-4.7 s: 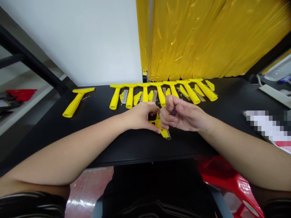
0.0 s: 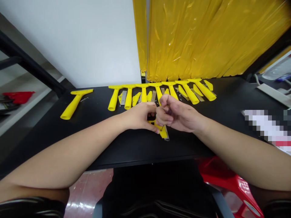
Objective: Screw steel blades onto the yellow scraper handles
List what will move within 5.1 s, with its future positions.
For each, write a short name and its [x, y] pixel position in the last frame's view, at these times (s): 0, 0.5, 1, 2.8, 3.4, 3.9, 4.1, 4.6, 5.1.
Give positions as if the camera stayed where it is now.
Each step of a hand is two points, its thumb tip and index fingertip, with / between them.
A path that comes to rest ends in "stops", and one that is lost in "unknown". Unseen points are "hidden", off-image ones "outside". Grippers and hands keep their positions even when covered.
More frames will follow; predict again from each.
yellow scraper handle: [153, 124] [151, 127] [149, 130] [148, 117] [141, 125] [141, 127] [141, 127] [140, 128] [136, 118]
small screwdriver: [166, 113] [172, 111] [173, 110] [183, 115] stops
steel blade: [167, 134] [167, 137] [167, 140] stops
right hand: [172, 100]/[165, 110] [183, 82]/[163, 106] [170, 116]/[171, 114] unknown

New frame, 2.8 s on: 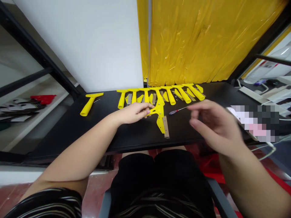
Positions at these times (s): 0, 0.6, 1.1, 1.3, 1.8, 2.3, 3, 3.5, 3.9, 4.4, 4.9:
yellow scraper handle: [150, 112] [145, 118] [145, 120] [145, 120] [144, 121] [141, 112] [141, 114] [142, 110] [161, 110] [199, 101] [193, 104]
left hand: [150, 113]/[154, 110] [152, 113]/[156, 112] [152, 114]/[156, 113] [153, 114]/[156, 113] [153, 116]/[156, 115] [148, 105]/[150, 107] [149, 111]/[149, 107] [152, 103]/[148, 100] [170, 106]/[157, 102] [174, 130]/[160, 111] [169, 126]/[163, 115]

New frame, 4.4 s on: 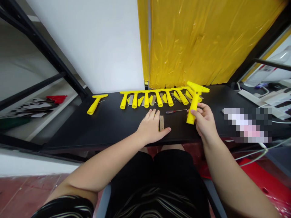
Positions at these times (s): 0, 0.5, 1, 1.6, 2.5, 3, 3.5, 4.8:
yellow scraper handle: [195, 103] [190, 106] [187, 107] [184, 107] [183, 108] [183, 108] [159, 107] [109, 100]
steel blade: [162, 123] [162, 123] [135, 122] hidden hidden hidden [120, 103] [120, 103]
left hand: [170, 129]/[159, 112] [166, 126]/[161, 115] [137, 127]/[136, 118] [118, 108]/[118, 102] [121, 108]/[117, 98] [121, 103]/[119, 97] [146, 112]/[146, 107] [114, 103]/[114, 101]
right hand: [191, 109]/[196, 105] [188, 111]/[193, 106] [186, 112]/[190, 107] [183, 113]/[188, 108] [183, 114]/[187, 109] [182, 114]/[187, 109] [164, 120]/[164, 112] [176, 120]/[179, 113]

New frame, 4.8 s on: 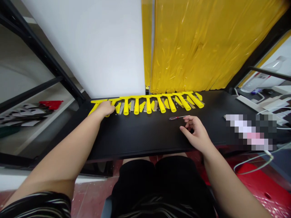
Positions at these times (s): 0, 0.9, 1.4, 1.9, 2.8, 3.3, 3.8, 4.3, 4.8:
yellow scraper with fitted blade: [95, 108] [96, 105] [99, 99] [152, 119] [154, 125] stops
small screwdriver: [179, 117] [179, 117] [179, 117] [179, 117] [166, 104] [165, 106] [165, 107] stops
left hand: [114, 108]/[114, 106] [102, 110]/[95, 104] [100, 100]/[98, 94] [142, 124]/[150, 118] [150, 129]/[157, 125] [151, 128]/[159, 125] stops
right hand: [181, 127]/[183, 120] [185, 118]/[183, 114] unknown

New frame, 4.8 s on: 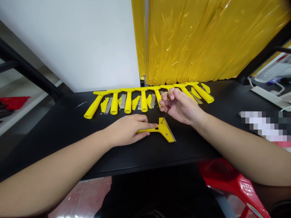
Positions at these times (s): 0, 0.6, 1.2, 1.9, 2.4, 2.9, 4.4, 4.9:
small screwdriver: [167, 108] [167, 109] [168, 107] [167, 106] [171, 107] [168, 106] [172, 110] [169, 114]
right hand: [172, 89]/[172, 101] [170, 92]/[172, 101] [166, 88]/[166, 101] [168, 91]/[170, 98] [170, 85]/[171, 99] [172, 89]/[170, 98] [176, 95]/[175, 103] [173, 102]/[174, 107]

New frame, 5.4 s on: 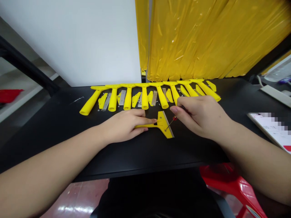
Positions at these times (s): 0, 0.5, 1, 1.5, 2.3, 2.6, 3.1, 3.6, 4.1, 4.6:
small screwdriver: [176, 117] [175, 119] [171, 115] [172, 116] [173, 115] [175, 114] [174, 117] [174, 118] [189, 160] [173, 179]
right hand: [170, 110]/[188, 117] [175, 121]/[179, 121] [175, 103]/[175, 108] [180, 99]/[177, 110] [179, 99]/[178, 109] [182, 97]/[178, 109] [183, 102]/[182, 108] [179, 107]/[177, 112] [175, 147]/[170, 130] [201, 212]/[191, 193]

